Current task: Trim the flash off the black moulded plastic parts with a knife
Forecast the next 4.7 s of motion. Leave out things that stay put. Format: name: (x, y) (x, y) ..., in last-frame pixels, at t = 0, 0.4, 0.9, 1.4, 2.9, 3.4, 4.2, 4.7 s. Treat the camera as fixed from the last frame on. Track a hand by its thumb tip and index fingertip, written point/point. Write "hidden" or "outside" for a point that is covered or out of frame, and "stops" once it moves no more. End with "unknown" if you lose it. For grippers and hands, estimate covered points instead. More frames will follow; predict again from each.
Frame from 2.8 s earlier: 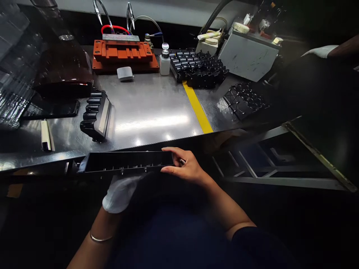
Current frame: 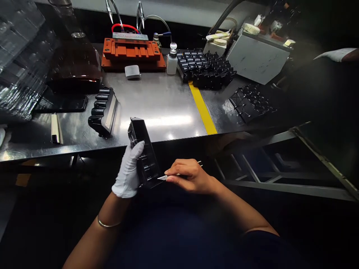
black moulded plastic part: (144, 153) (158, 177) (144, 194) (149, 187) (160, 170) (158, 169) (158, 180) (159, 179)
slim metal trimming knife: (179, 171) (186, 138) (194, 148) (186, 151) (194, 161) (192, 163) (195, 172) (188, 164)
left hand: (142, 141)/(145, 141) (163, 167)/(164, 157) (153, 179)/(161, 172) (156, 175)/(167, 171) (166, 182)/(156, 163) (163, 177)/(151, 162) (150, 182)/(158, 176) (158, 181)/(159, 175)
right hand: (168, 180)/(164, 179) (177, 138)/(174, 139) (182, 159)/(179, 158) (178, 147)/(176, 153) (174, 178)/(189, 169) (181, 171)/(186, 168) (181, 182)/(201, 182) (172, 198)/(185, 174)

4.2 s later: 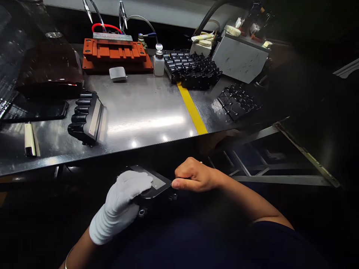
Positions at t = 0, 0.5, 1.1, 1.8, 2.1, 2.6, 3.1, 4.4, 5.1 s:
black moulded plastic part: (149, 187) (150, 185) (148, 187) (130, 164) (137, 175) (141, 184) (139, 179) (137, 179) (142, 182)
slim metal trimming knife: (186, 175) (178, 168) (179, 169) (163, 172) (170, 167) (171, 158) (168, 171) (177, 181) (177, 173)
left hand: (141, 189)/(149, 183) (148, 188)/(151, 180) (149, 183)/(152, 176) (135, 166)/(138, 156) (136, 174)/(143, 164) (139, 181)/(145, 170) (139, 181)/(146, 169) (146, 190)/(145, 170) (143, 186)/(147, 173)
right hand: (172, 187)/(193, 184) (163, 206)/(176, 178) (164, 195)/(181, 179) (152, 172)/(152, 167) (164, 164)/(157, 160) (167, 158)/(168, 163) (161, 171)/(162, 173) (166, 219)/(183, 196) (160, 196)/(173, 183)

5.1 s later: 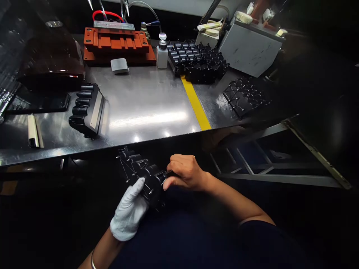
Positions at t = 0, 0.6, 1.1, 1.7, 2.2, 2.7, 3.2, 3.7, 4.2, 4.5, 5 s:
black moulded plastic part: (143, 176) (148, 193) (134, 165) (140, 174) (140, 174) (145, 177) (149, 181) (142, 172) (145, 171) (144, 174) (141, 174)
slim metal trimming knife: (178, 168) (181, 165) (182, 163) (181, 162) (178, 169) (184, 157) (184, 159) (178, 159) (172, 164) (176, 168) (180, 167)
left hand: (144, 179)/(148, 167) (148, 176)/(156, 175) (140, 167)/(140, 153) (143, 183)/(144, 160) (146, 180)/(146, 159) (143, 174)/(150, 160) (147, 177)/(157, 168) (139, 176)/(135, 166) (143, 177)/(139, 167) (141, 176)/(139, 165) (142, 178)/(146, 165)
right hand: (161, 190)/(175, 178) (175, 172)/(169, 147) (165, 165)/(161, 165) (173, 165)/(174, 169) (160, 194)/(173, 179) (167, 165)/(171, 167) (171, 174)/(176, 176) (169, 158)/(163, 164) (170, 161)/(164, 168) (169, 170)/(166, 171) (168, 171)/(164, 172)

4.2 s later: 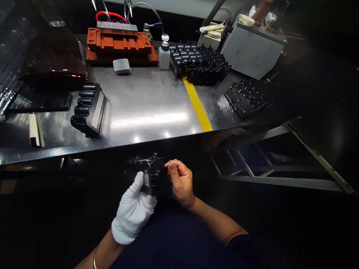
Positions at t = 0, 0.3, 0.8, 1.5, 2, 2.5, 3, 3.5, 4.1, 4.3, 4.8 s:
black moulded plastic part: (146, 172) (145, 175) (142, 175) (130, 173) (111, 172) (111, 176) (124, 171) (127, 170) (144, 173) (143, 174) (149, 178)
slim metal trimming knife: (173, 166) (178, 170) (181, 168) (180, 168) (173, 176) (175, 170) (185, 166) (186, 170) (192, 164) (192, 164) (187, 174)
left hand: (143, 178)/(140, 168) (141, 177)/(140, 166) (142, 179)/(147, 166) (139, 178)/(132, 176) (146, 181)/(138, 178) (148, 184)/(142, 175) (150, 183)/(149, 174) (152, 176)/(152, 177) (155, 175)/(156, 169) (156, 176)/(158, 170) (149, 175)/(154, 182)
right hand: (171, 163)/(165, 169) (170, 172)/(167, 173) (169, 172)/(165, 173) (172, 165)/(167, 170) (164, 175)/(161, 183) (164, 169)/(161, 176) (171, 164)/(170, 171) (168, 177)/(173, 183) (172, 181)/(179, 178) (171, 182)/(180, 180) (173, 202)/(164, 183)

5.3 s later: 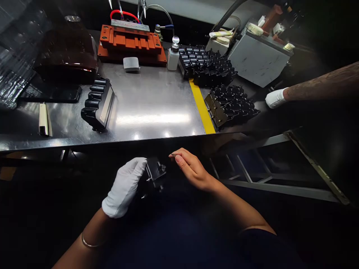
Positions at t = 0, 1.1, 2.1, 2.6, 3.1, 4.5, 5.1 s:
black moulded plastic part: (153, 178) (153, 193) (156, 189) (158, 190) (156, 189) (157, 184) (153, 180)
slim metal trimming knife: (181, 160) (183, 176) (178, 170) (179, 173) (180, 174) (183, 171) (182, 166)
left hand: (151, 161)/(152, 167) (158, 172)/(156, 182) (154, 172)/(155, 177) (155, 172)/(155, 177) (154, 170)/(154, 174) (152, 162)/(152, 170) (153, 152)/(152, 166)
right hand: (175, 162)/(168, 161) (173, 182)/(161, 173) (173, 171)/(174, 179) (171, 175)/(171, 183) (173, 176)/(172, 184) (164, 188)/(178, 182) (174, 166)/(173, 172)

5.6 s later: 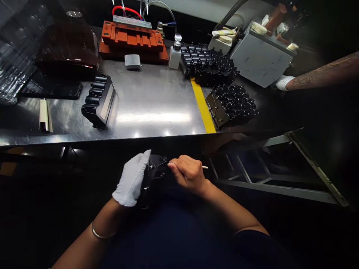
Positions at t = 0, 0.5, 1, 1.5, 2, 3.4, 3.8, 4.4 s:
black moulded plastic part: (153, 178) (155, 174) (163, 178) (163, 176) (155, 171) (134, 159) (146, 123) (114, 99)
slim metal trimming knife: (184, 165) (183, 168) (188, 177) (189, 170) (185, 151) (181, 161) (168, 134) (185, 114)
left hand: (151, 149)/(150, 164) (149, 151)/(149, 164) (155, 157)/(154, 163) (153, 154)/(153, 160) (154, 150)/(152, 147) (134, 166)/(126, 175) (92, 116)/(82, 111) (97, 110)/(87, 101)
right hand: (170, 165)/(170, 170) (171, 170)/(172, 178) (182, 192)/(183, 189) (170, 196)/(187, 184) (177, 148)/(176, 154) (165, 165)/(163, 148) (151, 140)/(155, 132) (164, 103)/(170, 95)

